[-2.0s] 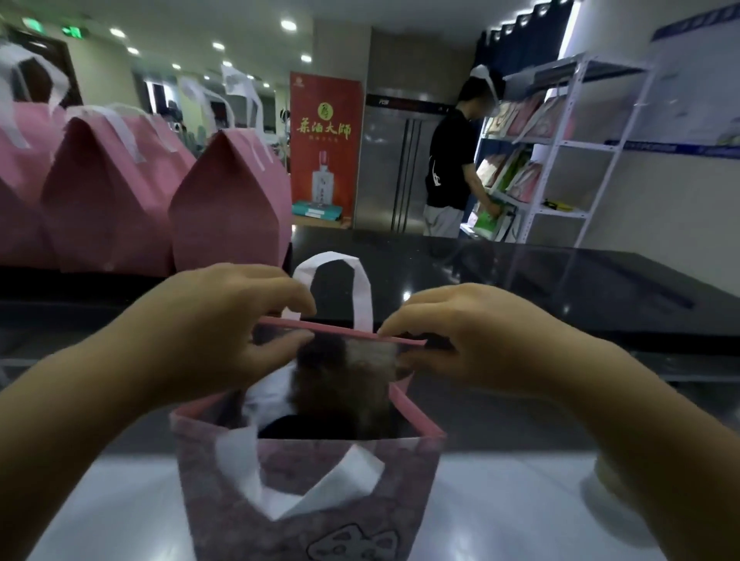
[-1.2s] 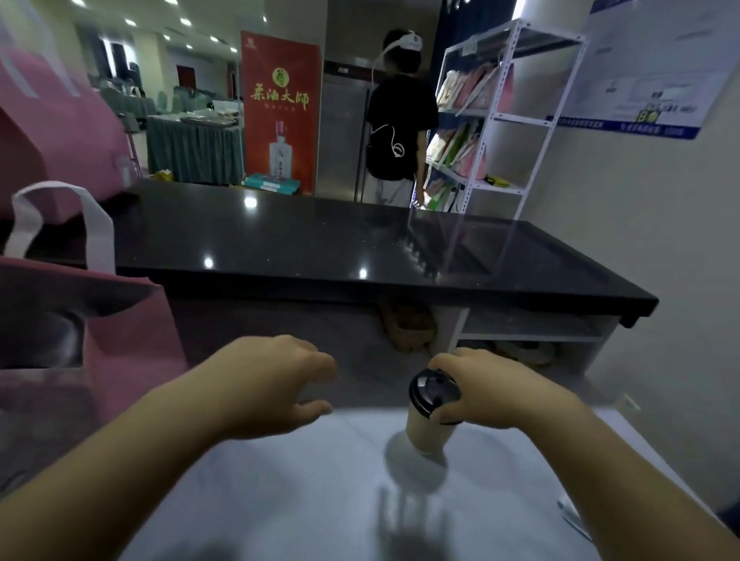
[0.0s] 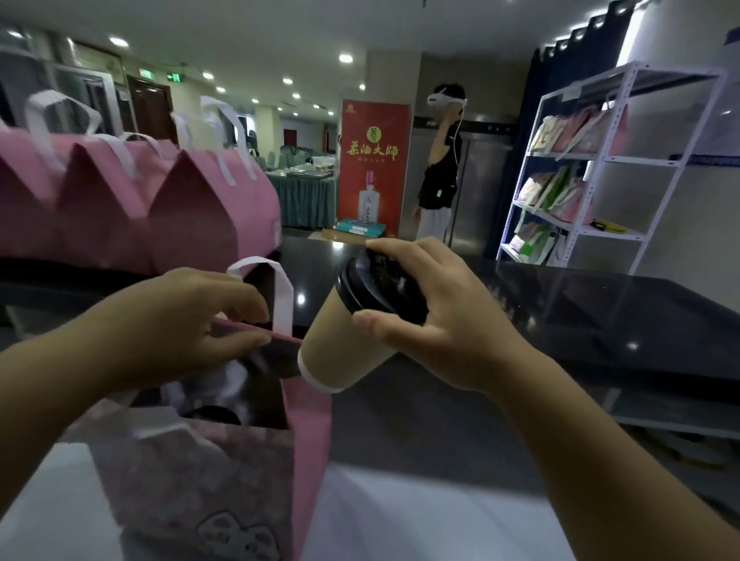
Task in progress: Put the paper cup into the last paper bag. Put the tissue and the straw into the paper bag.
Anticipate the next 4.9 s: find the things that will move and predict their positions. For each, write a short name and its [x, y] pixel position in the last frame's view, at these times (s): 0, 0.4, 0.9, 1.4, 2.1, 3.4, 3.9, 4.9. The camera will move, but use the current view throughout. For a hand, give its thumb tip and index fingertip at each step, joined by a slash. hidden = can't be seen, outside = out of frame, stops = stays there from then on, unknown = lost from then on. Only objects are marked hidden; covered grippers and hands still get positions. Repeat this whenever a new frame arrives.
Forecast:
paper cup with black lid: [356, 324] [255, 356] [281, 431] hidden hidden hidden hidden hidden
pink cat-print bag with white handles: [214, 451] [228, 449] [244, 467] [249, 467] [252, 458] [315, 454] stops
left hand: [270, 341]/[269, 329] [164, 360]/[189, 330] [151, 430]/[197, 326] [157, 434]/[188, 327] [173, 401]/[200, 311] outside outside outside
right hand: [357, 313]/[364, 237] [192, 358]/[209, 280] [242, 427]/[220, 388] [247, 447]/[240, 413] [259, 429]/[253, 424] outside outside outside

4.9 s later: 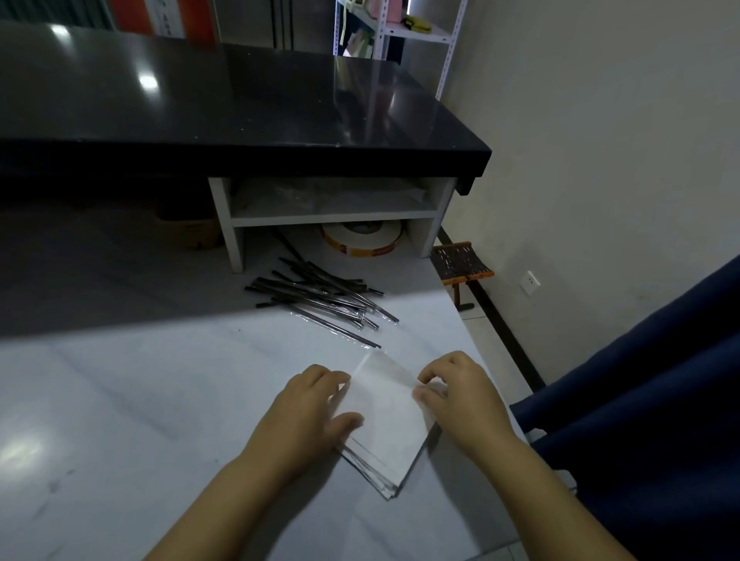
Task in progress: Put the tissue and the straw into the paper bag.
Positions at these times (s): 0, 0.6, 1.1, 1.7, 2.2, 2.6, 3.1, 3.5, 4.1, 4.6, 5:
white tissue: [387, 416] [369, 434] [374, 433] [312, 404] [287, 400] [266, 413] [160, 407] outside hidden hidden outside
wrapped black straws: [335, 327] [335, 327] [335, 327] [335, 327] [313, 331] [305, 328] [236, 286] outside hidden hidden hidden
left hand: [362, 413]/[351, 371] [343, 419]/[339, 418] [354, 414]/[351, 410] [292, 374]/[281, 328] [260, 376]/[252, 342] [240, 392]/[234, 364] [109, 401]/[103, 393] unknown
right hand: [416, 382]/[418, 380] [411, 399]/[420, 379] [424, 381]/[426, 387] [349, 331]/[354, 309] [350, 334]/[346, 327] [353, 336]/[343, 323] [273, 306]/[277, 300] outside unknown

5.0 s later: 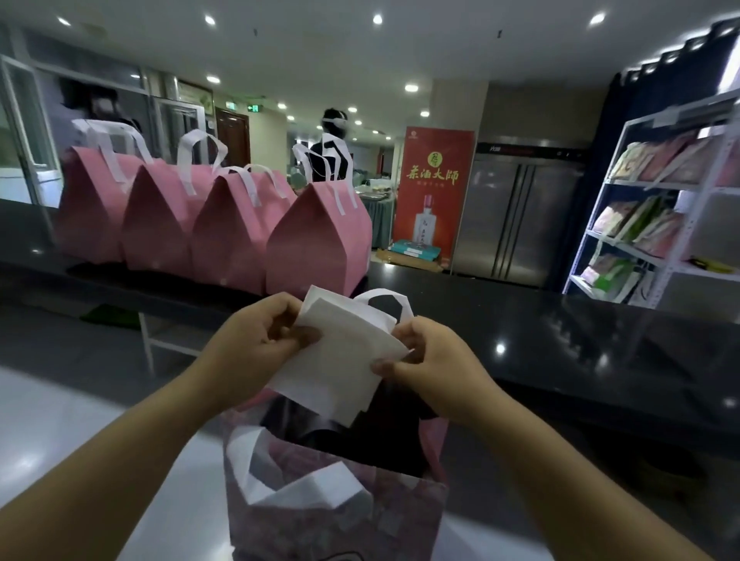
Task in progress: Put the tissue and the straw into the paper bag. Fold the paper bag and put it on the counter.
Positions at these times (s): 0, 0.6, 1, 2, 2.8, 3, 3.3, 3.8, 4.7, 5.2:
pink cat-print bag with white handles: [335, 486] [349, 480] [350, 475] [355, 475] [352, 485] [352, 487] [353, 490] [352, 487] [343, 492] [372, 431]
white tissue: [339, 356] [363, 401] hidden hidden hidden hidden hidden hidden hidden hidden
left hand: [320, 332]/[316, 327] [286, 378]/[289, 350] [260, 454]/[290, 362] [285, 410]/[303, 392] [281, 405]/[303, 372] [274, 412]/[292, 399] [266, 436]/[284, 419] [329, 417]/[336, 396] [281, 398]/[289, 394] [257, 331]/[278, 319]
right hand: [369, 364]/[385, 345] [361, 367]/[365, 361] [364, 444]/[407, 401] [391, 458]/[383, 412] [400, 443]/[394, 401] [402, 457]/[396, 417] [391, 471]/[383, 448] [344, 418]/[368, 404] [404, 435]/[403, 433] [457, 375]/[447, 363]

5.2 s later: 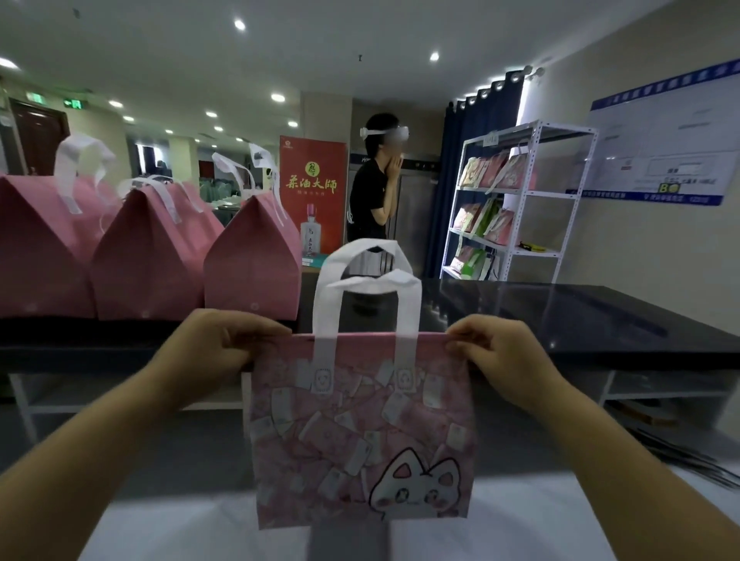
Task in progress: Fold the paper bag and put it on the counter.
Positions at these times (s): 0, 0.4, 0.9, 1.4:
pink cat-print bag with white handles: [362, 426] [418, 305] [433, 280] [393, 279]
left hand: [253, 351]/[291, 332] [337, 236]/[343, 214] [424, 260]/[411, 249] [375, 282]/[370, 253]
right hand: [450, 348]/[441, 341] [505, 211]/[503, 203] [453, 215]/[453, 220] [421, 282]/[418, 267]

